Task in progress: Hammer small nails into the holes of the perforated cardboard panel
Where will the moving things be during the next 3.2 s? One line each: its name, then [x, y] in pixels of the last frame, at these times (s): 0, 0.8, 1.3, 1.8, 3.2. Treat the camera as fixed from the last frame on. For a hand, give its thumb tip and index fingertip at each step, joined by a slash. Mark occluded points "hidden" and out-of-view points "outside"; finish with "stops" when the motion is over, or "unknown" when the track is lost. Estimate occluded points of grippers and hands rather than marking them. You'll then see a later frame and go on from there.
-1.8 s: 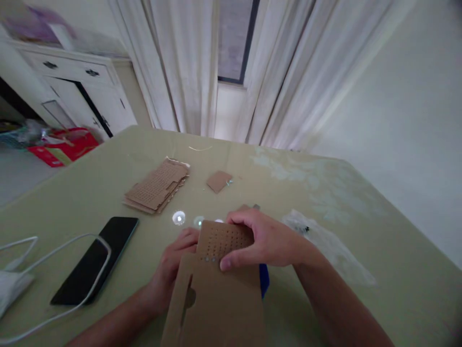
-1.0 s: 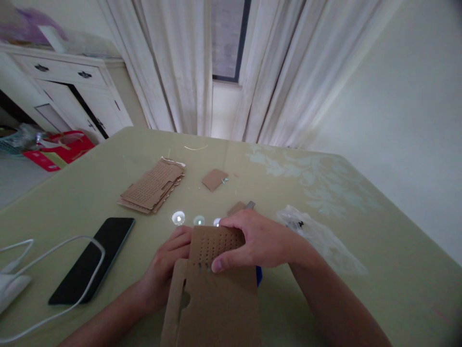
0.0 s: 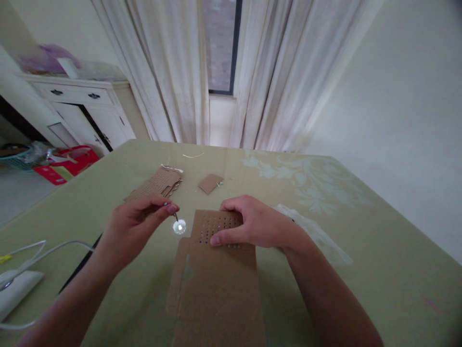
perforated cardboard panel: [218, 275] [196, 268] [186, 266] [189, 263] [194, 277]
small steel nail: [175, 216] [165, 217] [157, 218] [157, 218] hidden
left hand: [174, 215]/[173, 218] [182, 237]/[186, 227] unknown
right hand: [205, 249]/[226, 231] [201, 248]/[200, 219] [199, 256]/[197, 227] [198, 255]/[197, 225] [196, 269]/[192, 234]

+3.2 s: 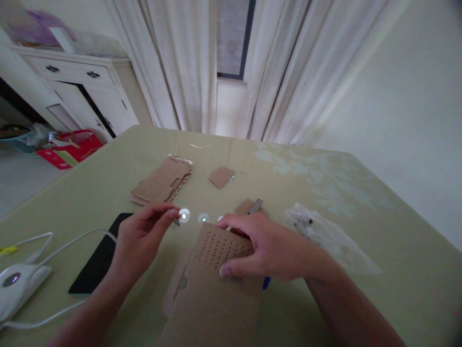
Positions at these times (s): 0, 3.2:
perforated cardboard panel: [217, 287] [203, 266]
left hand: [174, 212]/[175, 212] [168, 213]/[174, 201]
right hand: [218, 279]/[210, 237] [213, 246]/[215, 213]

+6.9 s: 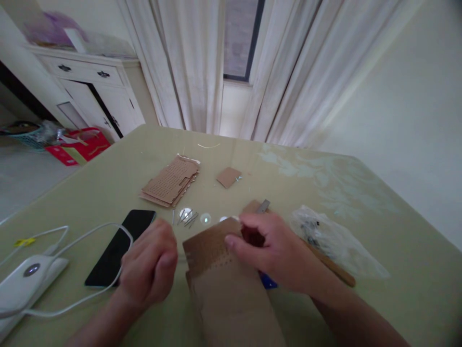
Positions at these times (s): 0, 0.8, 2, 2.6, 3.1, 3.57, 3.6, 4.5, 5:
perforated cardboard panel: [227, 284] [259, 270] [254, 275] stops
wooden-handled hammer: [262, 209] [262, 209] [262, 209] [262, 209] [262, 209] [262, 209] [262, 209] [265, 214] [277, 217]
small steel nail: hidden hidden [207, 217] [207, 215] [212, 218] [237, 239] [237, 239] [240, 237] [236, 239]
right hand: [227, 238]/[247, 249] [266, 227]/[266, 233] [272, 224]/[270, 221] [272, 223]/[270, 221] [272, 224]/[270, 221] [272, 224]/[270, 220] [272, 223]/[270, 220] [271, 224]/[271, 225] [282, 225]/[279, 232]

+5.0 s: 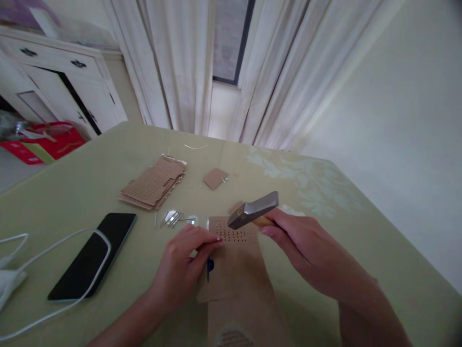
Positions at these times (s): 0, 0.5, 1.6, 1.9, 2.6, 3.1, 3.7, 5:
wooden-handled hammer: [258, 216] [261, 215] [239, 229] [244, 227] [246, 219] [244, 229] stops
small steel nail: hidden hidden hidden hidden [192, 212] [213, 232] [218, 233] [220, 236]
left hand: [216, 238]/[221, 244] [217, 239]/[220, 245] [222, 255]/[219, 226] [205, 232]/[205, 214] [190, 214]/[189, 216] [211, 226]/[216, 230] [216, 234]/[220, 232] [218, 237]/[226, 238]
right hand: [263, 223]/[260, 231] [258, 232]/[256, 242] [241, 238]/[238, 242] [247, 234]/[243, 241] [252, 224]/[245, 228] [251, 234]/[253, 247] [247, 237]/[252, 247] [250, 232]/[253, 242]

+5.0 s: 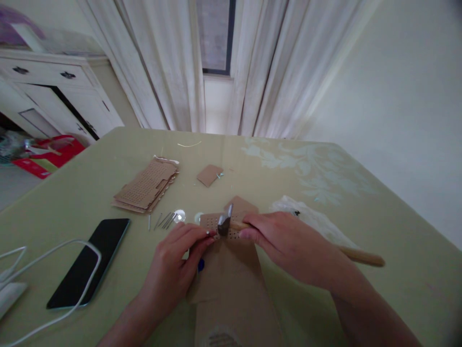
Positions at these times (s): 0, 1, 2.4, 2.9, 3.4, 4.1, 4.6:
wooden-handled hammer: [232, 225] hidden [230, 227] [237, 232] [239, 229] [242, 225] [242, 226]
small steel nail: [149, 223] [149, 223] [149, 223] [153, 216] [156, 211] [215, 235] [214, 236]
left hand: [209, 236]/[216, 236] [210, 239]/[215, 251] [219, 251]/[218, 227] [154, 212]/[156, 215] [154, 214]/[159, 212] [210, 233]/[212, 235] [211, 236]/[212, 239]

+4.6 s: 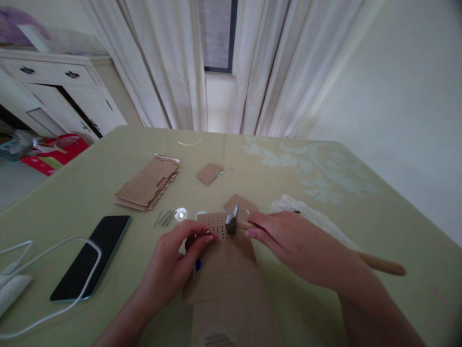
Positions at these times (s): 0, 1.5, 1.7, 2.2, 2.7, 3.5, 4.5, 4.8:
wooden-handled hammer: [240, 225] [231, 238] [240, 222] [241, 219] [228, 230] [232, 227] [239, 230] [240, 229]
small steel nail: [158, 219] [158, 219] [158, 219] [158, 219] [158, 219] [158, 219] [158, 213] [210, 215]
left hand: [209, 234]/[210, 237] [205, 235]/[214, 238] [209, 237]/[215, 242] [210, 238]/[217, 242] [211, 239]/[215, 246] [217, 245]/[218, 229] [158, 213]/[159, 216] [200, 216]/[205, 214]
right hand: [248, 229]/[255, 244] [241, 244]/[245, 253] [245, 231]/[241, 240] [248, 230]/[245, 244] [240, 234]/[243, 248] [241, 233]/[241, 246] [248, 234]/[256, 247] [249, 234]/[253, 248]

